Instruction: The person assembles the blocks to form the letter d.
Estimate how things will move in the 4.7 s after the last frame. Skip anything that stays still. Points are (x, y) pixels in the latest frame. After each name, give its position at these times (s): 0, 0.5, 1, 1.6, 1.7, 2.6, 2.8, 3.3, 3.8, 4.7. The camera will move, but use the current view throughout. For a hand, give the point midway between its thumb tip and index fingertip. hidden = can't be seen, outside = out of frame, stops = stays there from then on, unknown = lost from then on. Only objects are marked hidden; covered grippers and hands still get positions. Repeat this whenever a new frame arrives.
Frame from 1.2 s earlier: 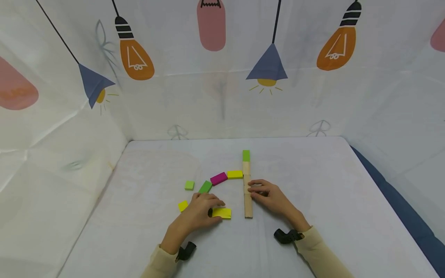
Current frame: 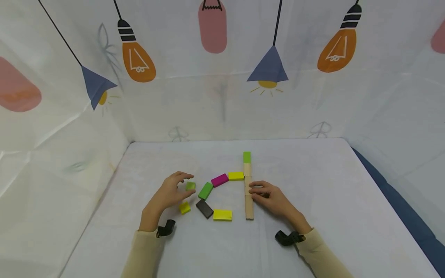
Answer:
light green square block: (191, 186) (190, 186) (191, 187) (192, 185) (193, 184) (231, 201) (237, 208) (238, 216) stops
left hand: (193, 187) (190, 188) (191, 189) (191, 189) (193, 188) (232, 206) (239, 213) (241, 221) stops

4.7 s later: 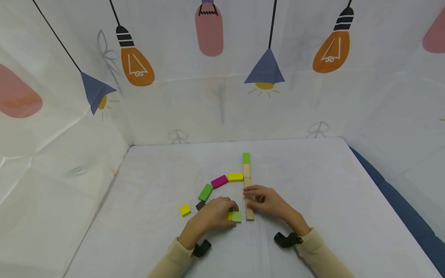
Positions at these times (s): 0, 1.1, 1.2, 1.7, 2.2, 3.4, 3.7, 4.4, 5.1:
yellow square block: (185, 210) (185, 210) (185, 210) (184, 209) (187, 205) (235, 214) (242, 214) (246, 215) (242, 216)
left hand: (238, 222) (204, 209) (199, 210) (187, 214) (190, 210) (240, 219) (246, 219) (249, 220) (245, 221)

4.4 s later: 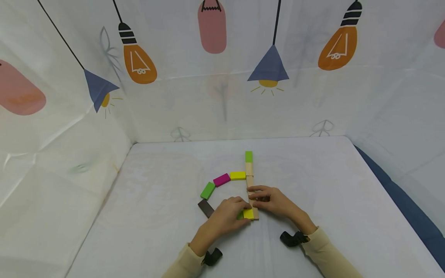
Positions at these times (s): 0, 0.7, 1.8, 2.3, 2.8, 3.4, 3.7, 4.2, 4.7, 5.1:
left hand: (252, 219) (248, 220) (207, 194) (214, 186) (215, 186) (215, 186) (215, 185) (214, 186) (200, 196) (199, 202)

